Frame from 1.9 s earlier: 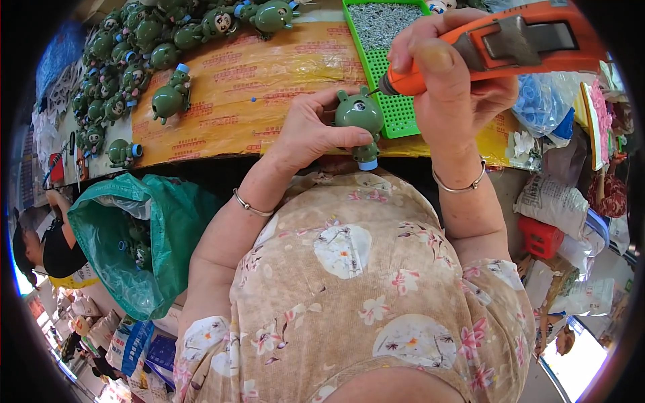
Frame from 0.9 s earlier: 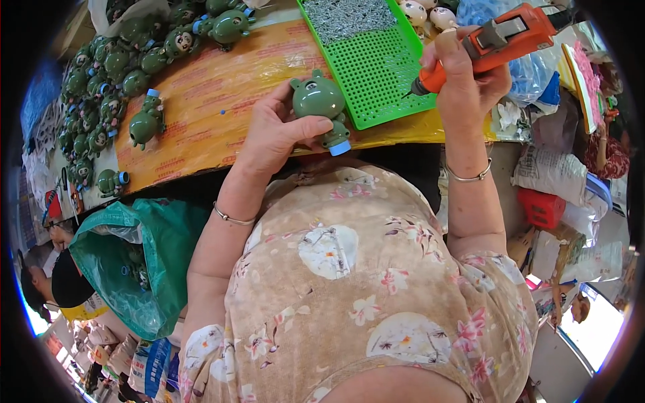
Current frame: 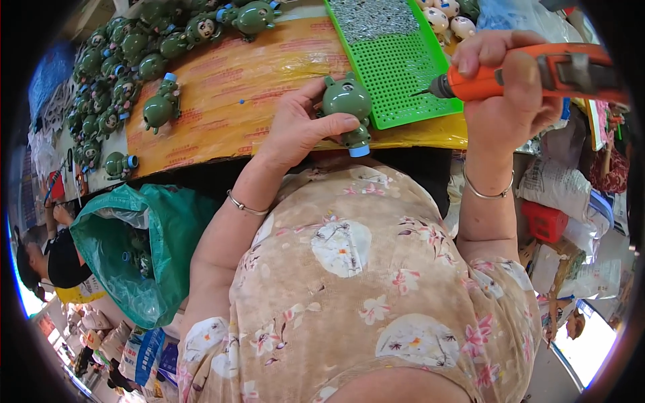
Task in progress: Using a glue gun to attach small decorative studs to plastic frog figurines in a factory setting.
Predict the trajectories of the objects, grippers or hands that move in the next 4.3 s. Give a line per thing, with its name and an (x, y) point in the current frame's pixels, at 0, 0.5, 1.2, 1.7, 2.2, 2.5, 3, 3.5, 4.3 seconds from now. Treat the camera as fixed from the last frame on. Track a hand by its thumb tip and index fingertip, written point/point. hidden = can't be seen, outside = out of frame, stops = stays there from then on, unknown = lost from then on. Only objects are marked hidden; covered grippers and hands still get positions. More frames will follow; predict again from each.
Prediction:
orange electric screwdriver: (529, 74) (447, 6) (445, 12) (472, 16) (489, 34) (489, 40) (494, 48) (494, 53) (492, 54)
green figurine with blue cap: (348, 108) (351, 110) (352, 110) (349, 109) (355, 120) stops
left hand: (354, 120)/(350, 81) (363, 126)/(356, 87) (365, 128)/(360, 95) (359, 119)/(354, 76) (360, 110)/(368, 98) (359, 117)/(367, 99) (358, 113)/(368, 95) (358, 110)/(368, 95) (363, 114)/(367, 98)
right hand: (514, 63)/(504, 30) outside (348, 15)/outside outside outside (504, 46)/(455, 4) (517, 54)/outside (494, 56)/(450, 7) (524, 74)/(459, 1)

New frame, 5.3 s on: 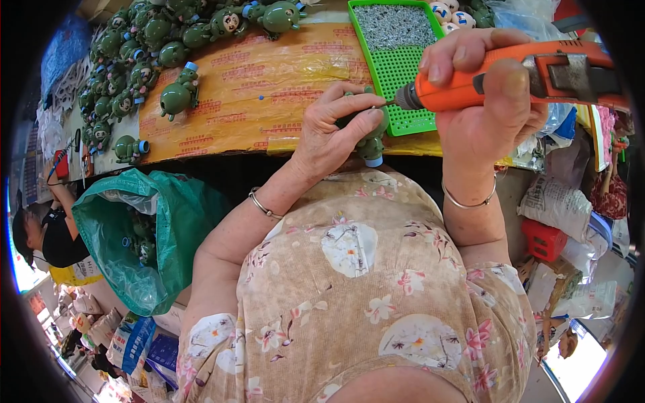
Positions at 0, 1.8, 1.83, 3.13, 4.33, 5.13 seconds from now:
orange electric screwdriver: (514, 76) (487, 40) (488, 40) (488, 43) (525, 72) (516, 66)
green figurine with blue cap: (371, 127) (369, 123) (369, 124) (368, 125) (365, 121) (349, 93)
left hand: (376, 120)/(380, 104) (386, 144)/(376, 118) (386, 144)/(376, 117) (384, 147)/(374, 122) (375, 143)/(375, 97) (360, 110)/(351, 72)
right hand: (531, 84)/(496, 32) (420, 21)/(446, 2) (420, 22)/(449, 4) (434, 17)/(459, 5) (502, 66)/(496, 49) (483, 53)/(488, 54)

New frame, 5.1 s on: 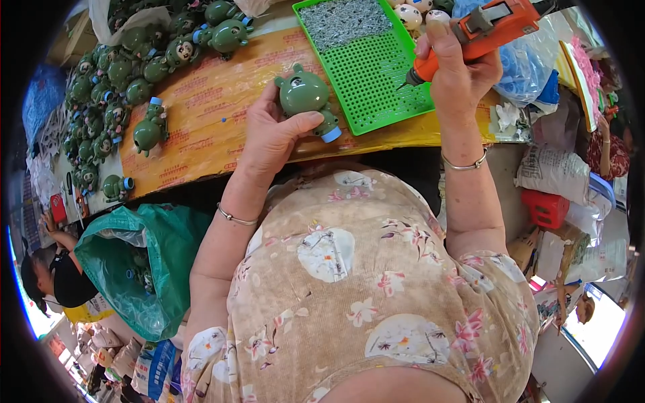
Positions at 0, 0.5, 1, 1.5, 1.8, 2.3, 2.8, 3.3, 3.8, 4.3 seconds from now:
orange electric screwdriver: (476, 34) (474, 36) (487, 35) (453, 46) (441, 44) (438, 43) (474, 32) (476, 32) (448, 63) (427, 54)
left hand: (319, 114)/(306, 77) (318, 112)/(302, 71) (314, 108)/(300, 72) (317, 108)/(305, 73) (316, 107)/(305, 73) (316, 108)/(307, 75) (296, 95)/(302, 76) (304, 99)/(304, 77) (317, 100)/(309, 77) (320, 100)/(314, 79)
right hand: (435, 28)/(443, 28) (434, 28)/(439, 28) (468, 33)/(469, 30) (399, 46)/(400, 17) (389, 58)/(387, 19) (363, 46)/(378, 28) (445, 18)/(459, 28) (439, 20)/(451, 24) (412, 94)/(394, 34) (351, 75)/(364, 37)

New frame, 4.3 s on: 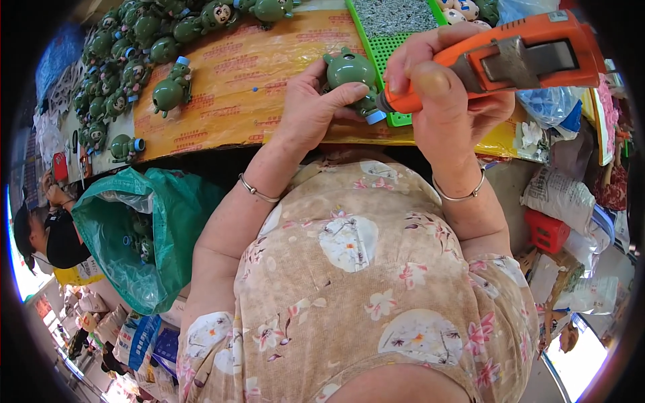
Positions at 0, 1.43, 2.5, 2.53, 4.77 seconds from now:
orange electric screwdriver: (494, 63) (523, 96) (525, 59) (525, 60) (527, 39)
green figurine with blue cap: (170, 91) (168, 91) (348, 96) (348, 96) (354, 92)
left hand: (361, 85)/(356, 63) (177, 82)/(152, 99) (338, 84)/(357, 74) (339, 84)/(357, 75) (356, 101)/(359, 67)
right hand: (421, 65)/(436, 32) (509, 97)/(500, 59) (492, 43)/(494, 44) (493, 43)/(496, 44) (542, 61)/(542, 53)

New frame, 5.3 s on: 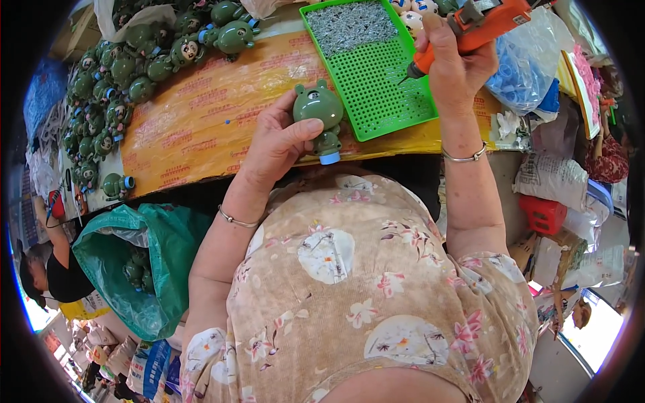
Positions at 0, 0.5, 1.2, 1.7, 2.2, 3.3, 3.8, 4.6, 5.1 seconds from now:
orange electric screwdriver: (472, 28) (499, 38) (402, 9) (415, 23) (460, 9) (467, 52) (441, 52) (461, 12) (455, 13)
green figurine with blue cap: (319, 115) (323, 117) (327, 119) (329, 120) (317, 108) (310, 102) stops
left hand: (319, 123)/(320, 87) (329, 128)/(322, 88) (340, 134)/(336, 105) (342, 137)/(337, 105) (325, 127)/(316, 84) (320, 117)/(311, 81) (320, 118)/(312, 83) (317, 114)/(307, 83) (316, 112)/(307, 82)
right hand: (434, 16)/(441, 18) (466, 23)/(456, 23) (324, 25)/outside (311, 44)/(332, 3) outside (433, 61)/(419, 26) (382, 78)/(388, 36) outside/(447, 3) outside

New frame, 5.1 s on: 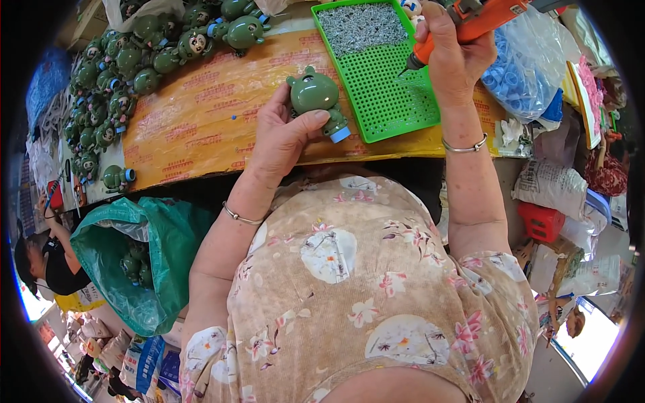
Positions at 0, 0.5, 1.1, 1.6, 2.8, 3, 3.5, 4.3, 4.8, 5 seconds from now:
orange electric screwdriver: (469, 22) (497, 33) (443, 56) (438, 57) (500, 110) (522, 83) (482, 31) (473, 32) (492, 30) (502, 41)
green figurine with blue cap: (243, 32) (243, 32) (243, 32) (243, 32) (245, 36) (260, 57) (288, 111) (332, 118) stops
left hand: (325, 112)/(317, 81) (323, 108)/(314, 81) (330, 108)/(322, 84) (334, 110)/(326, 84) (236, 52)/(243, 17) (256, 68)/(258, 37) (297, 131)/(286, 82) (338, 125)/(331, 92) (339, 133)/(330, 89) (342, 137)/(334, 91)
right hand: (431, 3)/(441, 7) (460, 14)/(465, 17) (365, 75)/(378, 38) (345, 83)/(357, 55) (457, 122)/(464, 80) (483, 74)/(489, 57) (443, 22)/(455, 24) (434, 22)/(444, 21) (449, 17)/(454, 14) (472, 29)/(453, 17)

